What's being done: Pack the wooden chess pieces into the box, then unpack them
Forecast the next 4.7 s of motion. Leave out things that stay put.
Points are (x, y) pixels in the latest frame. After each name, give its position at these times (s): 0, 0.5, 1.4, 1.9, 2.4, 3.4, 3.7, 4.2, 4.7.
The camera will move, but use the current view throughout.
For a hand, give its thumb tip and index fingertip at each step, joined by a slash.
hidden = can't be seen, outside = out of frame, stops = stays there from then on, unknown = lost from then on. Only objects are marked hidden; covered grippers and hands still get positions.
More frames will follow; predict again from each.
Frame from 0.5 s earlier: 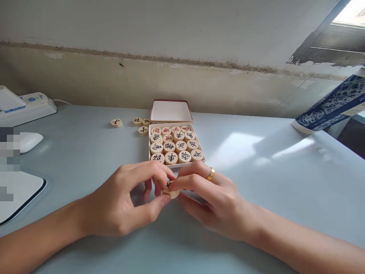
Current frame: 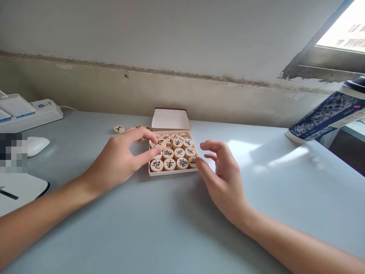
round wooden chess piece with black character: (160, 145) (169, 142) (165, 137) hidden hidden (174, 158) stops
left hand: (162, 147)/(157, 146) (170, 141)/(165, 144) (164, 139)/(168, 141) unknown
right hand: (201, 156)/(201, 152) (196, 162)/(191, 160) (196, 165)/(191, 165) (195, 165)/(189, 166) (193, 164)/(187, 167) (169, 254)/(169, 252) (172, 228)/(169, 233) (168, 215)/(165, 209) (170, 196)/(173, 183)

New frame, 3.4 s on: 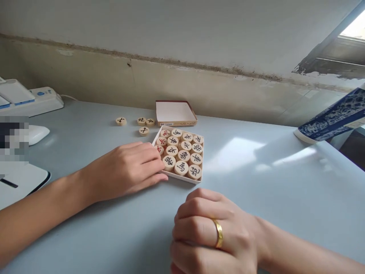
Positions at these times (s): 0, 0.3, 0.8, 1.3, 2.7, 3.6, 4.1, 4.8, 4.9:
round wooden chess piece with black character: (121, 121) (121, 121) (121, 121) (121, 121) (121, 121) (121, 121) (121, 121) (135, 128) (148, 141)
left hand: (164, 172)/(160, 171) (152, 167)/(152, 170) (161, 184)/(166, 185) (161, 173)/(161, 170) (168, 177)/(167, 174) (166, 180)/(168, 178) (121, 125)/(123, 111) (141, 129)/(142, 123) (153, 145)/(155, 134)
right hand: (174, 257)/(173, 254) (177, 229)/(173, 233) (173, 214)/(168, 207) (174, 194)/(177, 180) (183, 185)/(172, 173) (184, 181)/(174, 173) (181, 208)/(166, 209) (179, 206)/(170, 209) (185, 201)/(172, 207)

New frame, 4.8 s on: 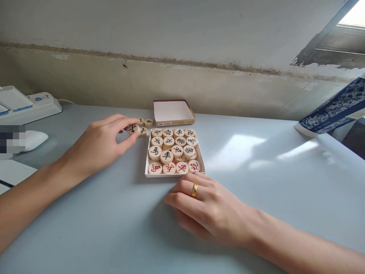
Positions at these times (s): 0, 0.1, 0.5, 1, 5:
round wooden chess piece with black character: (132, 129) (144, 141) (166, 198) (165, 189) (170, 195)
left hand: (137, 130)/(139, 123) (149, 145)/(151, 134) (167, 204)/(155, 211) (170, 190)/(172, 184) (126, 119)/(119, 119)
right hand: (177, 204)/(169, 208) (182, 199)/(169, 205) (171, 203)/(182, 213) (178, 182)/(169, 173) (174, 202)/(171, 194)

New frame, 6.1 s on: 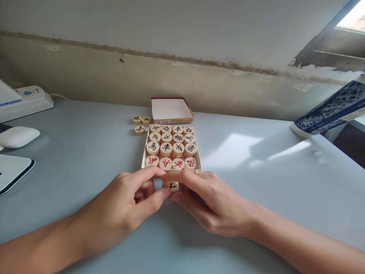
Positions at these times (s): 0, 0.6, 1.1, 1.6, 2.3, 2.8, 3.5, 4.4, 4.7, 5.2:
round wooden chess piece with black character: (171, 186) (171, 185) (168, 193) (167, 189) (170, 191) (164, 201) (165, 196) (170, 188) (167, 193) (166, 189)
left hand: (173, 191)/(166, 197) (175, 190)/(165, 201) (175, 200)/(162, 203) (173, 192)/(162, 195) (171, 181)/(155, 205) (169, 209)/(155, 205) (171, 202)/(161, 201) (169, 185)/(159, 209) (173, 192)/(164, 201) (171, 195)/(172, 192)
right hand: (179, 195)/(162, 188) (178, 192)/(173, 193) (179, 203)/(168, 202) (174, 197)/(172, 198) (184, 199)/(176, 199) (179, 193)/(163, 180) (190, 174)/(184, 185) (175, 200)/(167, 198) (175, 193)/(173, 193) (175, 199)/(173, 202)

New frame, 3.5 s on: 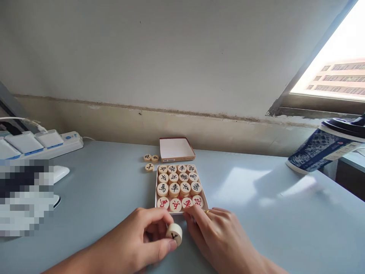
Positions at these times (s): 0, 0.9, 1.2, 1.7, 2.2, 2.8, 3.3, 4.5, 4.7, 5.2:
round wooden chess piece with black character: (174, 235) (178, 227) (176, 232) (175, 228) (171, 237) (173, 240) (173, 239) (177, 230) (175, 230) (176, 242)
left hand: (180, 242)/(169, 242) (178, 223)/(168, 252) (181, 230)/(172, 242) (180, 234)/(179, 231) (179, 251)/(170, 233) (179, 252)/(179, 240) (178, 252)/(178, 236) (177, 236)/(176, 209) (174, 239)/(175, 213) (178, 242)/(180, 214)
right hand: (196, 212)/(191, 224) (183, 239)/(176, 236) (183, 232)/(181, 232) (183, 239)/(182, 242) (179, 243)/(184, 251) (181, 248)/(173, 243) (184, 244)/(188, 248) (183, 243)/(185, 244) (184, 241)/(185, 250) (180, 245)/(178, 245)

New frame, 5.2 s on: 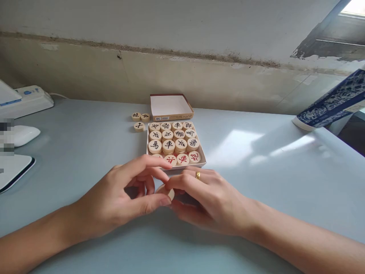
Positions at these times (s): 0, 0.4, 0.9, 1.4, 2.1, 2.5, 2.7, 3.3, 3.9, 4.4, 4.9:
round wooden chess piece with black character: (167, 194) (167, 185) (168, 187) (167, 185) (183, 162) (182, 160) (185, 159) (188, 157) (195, 157) stops
left hand: (168, 194)/(171, 169) (167, 193)/(164, 170) (162, 194)/(164, 184) (168, 193)/(169, 176) (155, 174)/(165, 171) (151, 168)/(163, 169) (151, 169)/(162, 170) (150, 169)/(163, 168) stops
right hand: (172, 197)/(169, 197) (174, 195)/(176, 194) (176, 195)/(181, 202) (175, 193)/(177, 192) (190, 169)/(184, 166) (189, 161)/(188, 167) (192, 161)/(190, 167) (195, 157)/(188, 160) (195, 157)/(191, 162) (195, 155)/(190, 148) (196, 157)/(188, 150)

